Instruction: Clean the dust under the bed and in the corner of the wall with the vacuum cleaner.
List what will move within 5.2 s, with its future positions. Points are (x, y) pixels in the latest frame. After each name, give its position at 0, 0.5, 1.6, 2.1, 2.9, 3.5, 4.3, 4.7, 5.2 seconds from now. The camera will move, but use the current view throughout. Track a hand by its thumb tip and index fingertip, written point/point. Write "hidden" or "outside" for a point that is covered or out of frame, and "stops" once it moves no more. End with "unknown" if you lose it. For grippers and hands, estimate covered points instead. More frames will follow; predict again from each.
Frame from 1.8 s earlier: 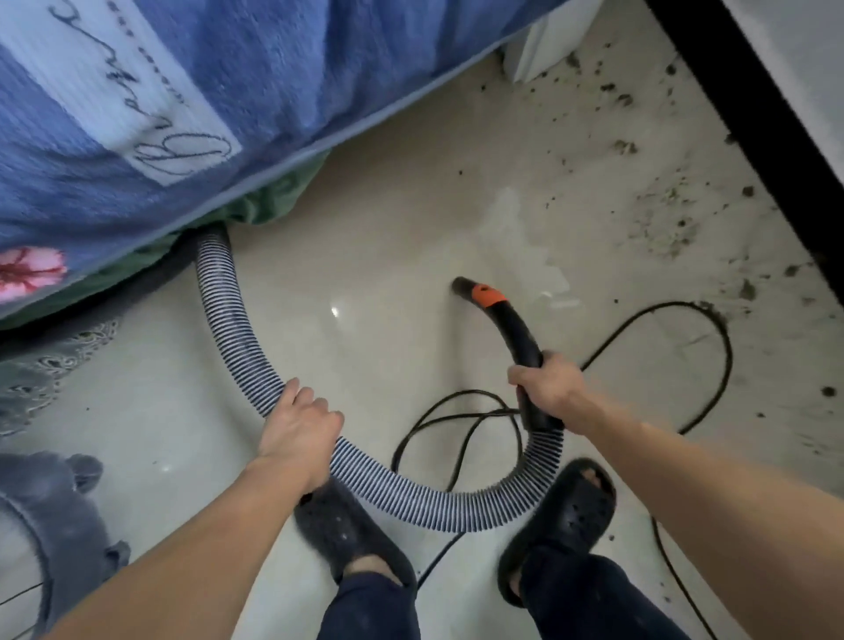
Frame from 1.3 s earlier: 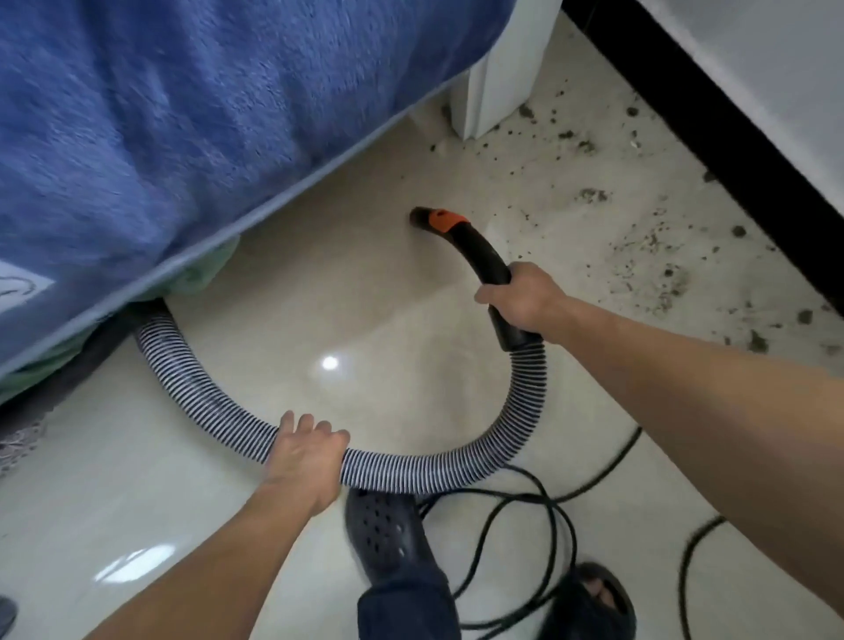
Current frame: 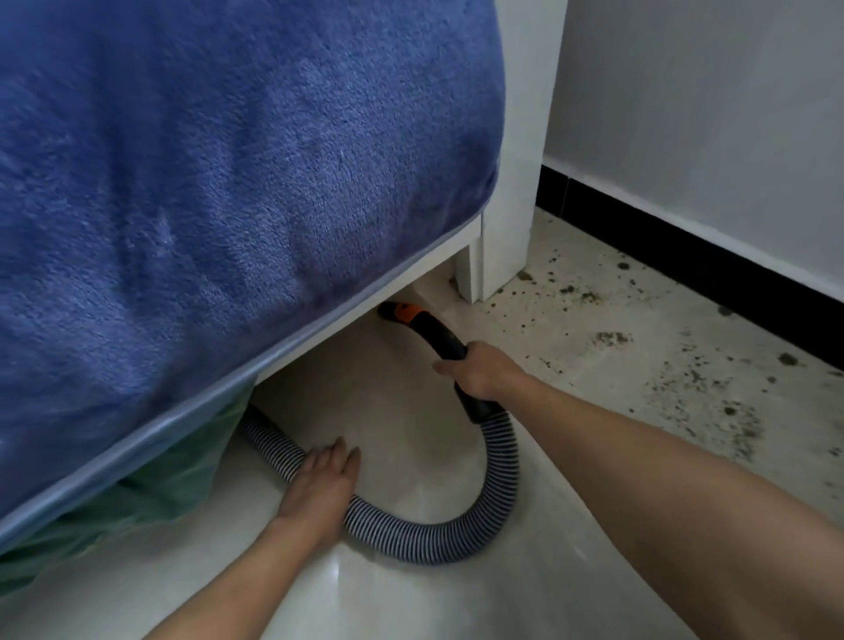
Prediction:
ribbed grey vacuum hose with black and orange nozzle: (462, 536) (515, 543) (482, 494) (394, 548) (349, 546) (318, 569) (332, 550) (339, 539) (446, 506)
left hand: (335, 501)/(356, 435) (378, 445)/(393, 418) (424, 530)/(434, 494) (345, 581)/(353, 544) (337, 457)/(323, 404) (317, 470)/(294, 416) (336, 450)/(314, 416) (357, 438)/(335, 408) (464, 406)/(424, 372)
right hand: (431, 361)/(457, 364) (566, 410)/(565, 422) (530, 359)/(529, 383) (468, 441)/(472, 450) (442, 463)/(441, 473) (415, 485)/(417, 495) (448, 498)/(451, 503) (461, 524)/(457, 530) (574, 539)/(567, 545)

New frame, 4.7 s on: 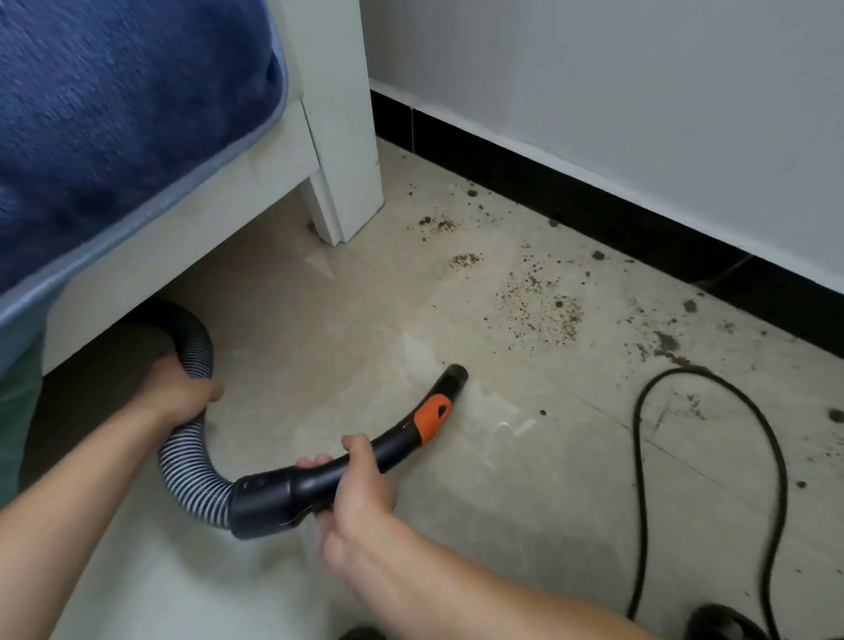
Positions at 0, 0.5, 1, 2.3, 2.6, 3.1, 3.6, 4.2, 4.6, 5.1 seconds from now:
ribbed grey vacuum hose with black and orange nozzle: (206, 496) (320, 438) (387, 421) (425, 299) (404, 278) (384, 265) (417, 306) (399, 273) (414, 315) (332, 411)
left hand: (217, 396)/(189, 372) (332, 343)/(288, 318) (341, 331)/(317, 305) (352, 352)/(342, 334) (350, 335)/(336, 324) (341, 319)/(340, 300) (335, 351)/(340, 334) (343, 328)/(339, 312) (342, 357)/(347, 336) (272, 456)/(273, 440)
right hand: (330, 446)/(329, 453) (434, 432)/(431, 439) (493, 380)/(497, 388) (493, 185)/(488, 201) (452, 163)/(445, 184) (403, 139)/(406, 161) (450, 185)/(449, 205) (429, 144)/(425, 172) (429, 178)/(424, 204) (351, 282)/(350, 289)

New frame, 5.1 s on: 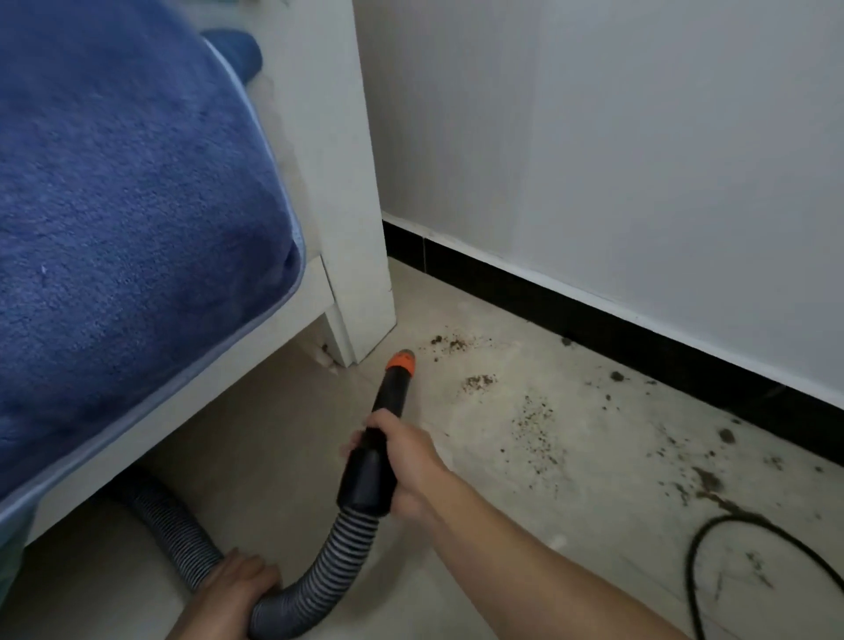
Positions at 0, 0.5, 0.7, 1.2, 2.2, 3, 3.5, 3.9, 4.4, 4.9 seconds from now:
ribbed grey vacuum hose with black and orange nozzle: (332, 574) (365, 550) (358, 562) (392, 542) (423, 475) (463, 510) (436, 509) (426, 528) (449, 528) (345, 632)
left hand: (262, 628)/(264, 607) outside/(298, 583) outside/(287, 577) (301, 608)/(315, 567) (359, 558)/(368, 512) (385, 555)/(395, 519) (366, 568)/(372, 533) (334, 570)/(354, 535) (357, 572)/(369, 541) (237, 606)/(278, 564)
right hand: (359, 426)/(359, 429) (393, 418)/(399, 419) (388, 428)/(393, 426) (419, 415)/(424, 414) (440, 358)/(448, 362) (536, 406)/(546, 415) (464, 382)/(476, 386) (491, 414)/(500, 419) (524, 422)/(526, 427) (437, 568)/(438, 567)

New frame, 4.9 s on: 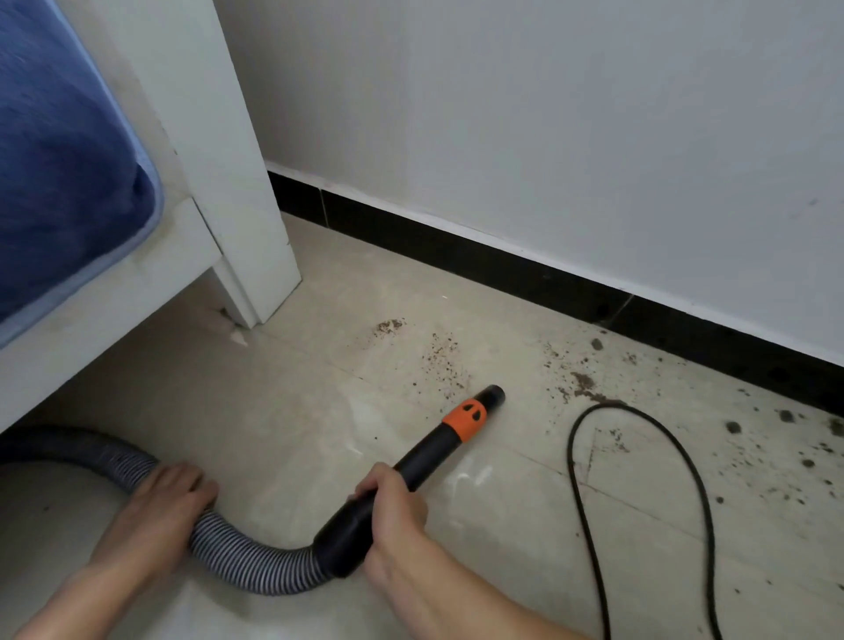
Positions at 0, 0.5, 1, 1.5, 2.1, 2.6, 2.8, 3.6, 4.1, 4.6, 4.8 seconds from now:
ribbed grey vacuum hose with black and orange nozzle: (270, 571) (291, 541) (287, 544) (298, 497) (233, 537) (197, 551) (229, 528) (156, 600) (197, 564) outside outside
left hand: (151, 580)/(192, 530) (178, 579)/(211, 528) (187, 594)/(197, 558) (203, 549)/(213, 524) (153, 585)/(173, 538) (114, 585)/(128, 505) (117, 510)/(148, 470) (112, 514)/(101, 466) (155, 478)/(139, 437) (122, 510)/(118, 456) (43, 587)/(47, 521)
right hand: (354, 492)/(356, 493) (366, 426)/(375, 432) (336, 374)/(351, 405) (362, 344)/(361, 364) (324, 377)/(313, 401) (324, 403)/(311, 424) (347, 394)/(334, 415) (296, 434)/(276, 462) (335, 421)/(320, 445) (294, 477)/(274, 502) (220, 538)/(205, 558)

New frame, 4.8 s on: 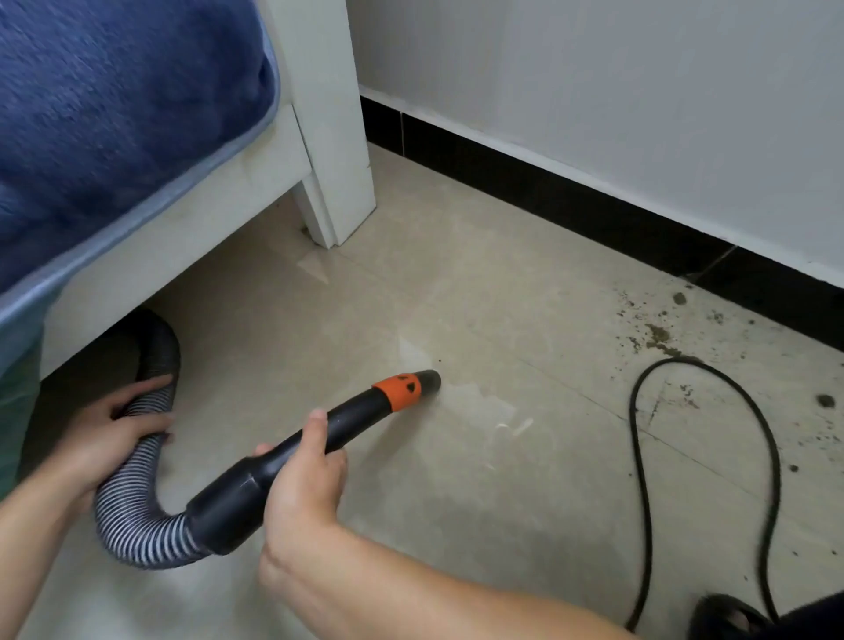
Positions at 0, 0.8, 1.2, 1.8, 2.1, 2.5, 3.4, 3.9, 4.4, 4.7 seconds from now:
ribbed grey vacuum hose with black and orange nozzle: (148, 541) (434, 427) (471, 426) (589, 388) (596, 403) (594, 396) (591, 414) (576, 452) (552, 396) (530, 392)
left hand: (172, 429)/(174, 379) (401, 334)/(390, 316) (434, 344)/(414, 326) (498, 362)/(500, 316) (477, 394)/(486, 358) (489, 387)/(492, 369) (475, 378)/(477, 361) (465, 402)/(462, 383) (442, 372)/(443, 357) (428, 363)/(428, 346)
right hand: (310, 411)/(296, 427) (585, 374)/(558, 387) (614, 361)/(588, 375) (742, 303)/(705, 324) (733, 291)/(703, 316) (722, 268)/(691, 297) (703, 290)/(671, 320) (645, 291)/(626, 326) (585, 233)/(573, 269) (571, 220)/(564, 258)

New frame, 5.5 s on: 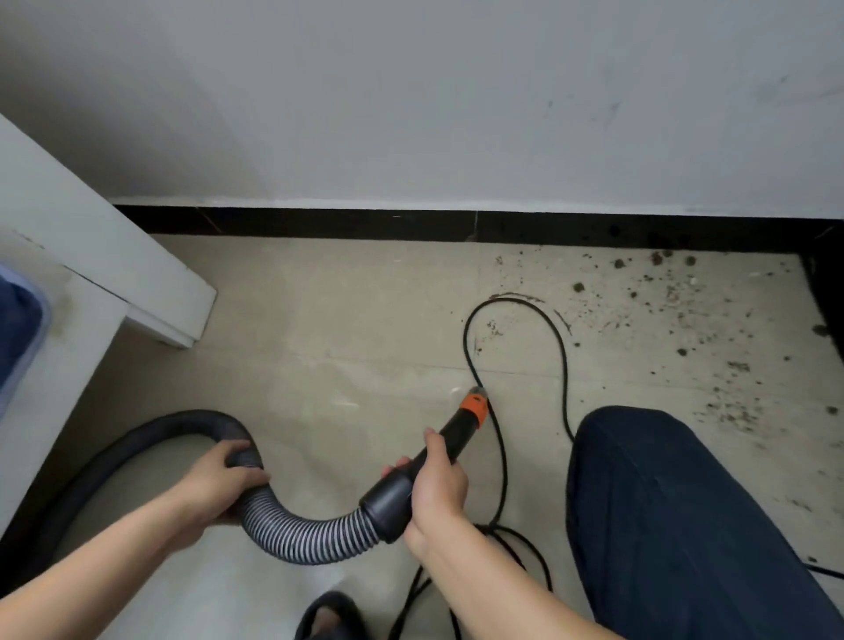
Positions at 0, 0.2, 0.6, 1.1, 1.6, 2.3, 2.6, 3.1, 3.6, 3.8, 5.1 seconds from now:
ribbed grey vacuum hose with black and orange nozzle: (316, 541) (345, 500) (376, 485) (383, 490) (375, 439) (349, 429) (236, 472) (352, 392) (400, 390) (417, 383) (424, 366)
left hand: (269, 480)/(255, 446) (285, 450)/(266, 423) (322, 431)/(302, 407) (333, 428)/(312, 405) (312, 409)/(288, 393) (292, 401)/(275, 385) (233, 401)/(224, 375) (297, 366)/(290, 371) (325, 363)/(326, 364) (339, 390)/(354, 368) (360, 369)/(370, 361)
right hand: (417, 432)/(411, 449) (442, 401)/(436, 417) (461, 384)/(454, 404) (449, 381)/(450, 400) (436, 336)/(437, 356) (397, 322)/(399, 341) (343, 413)/(331, 430) (439, 330)/(438, 341) (489, 326)/(486, 340) (499, 315)/(493, 332) (483, 276)/(480, 295)

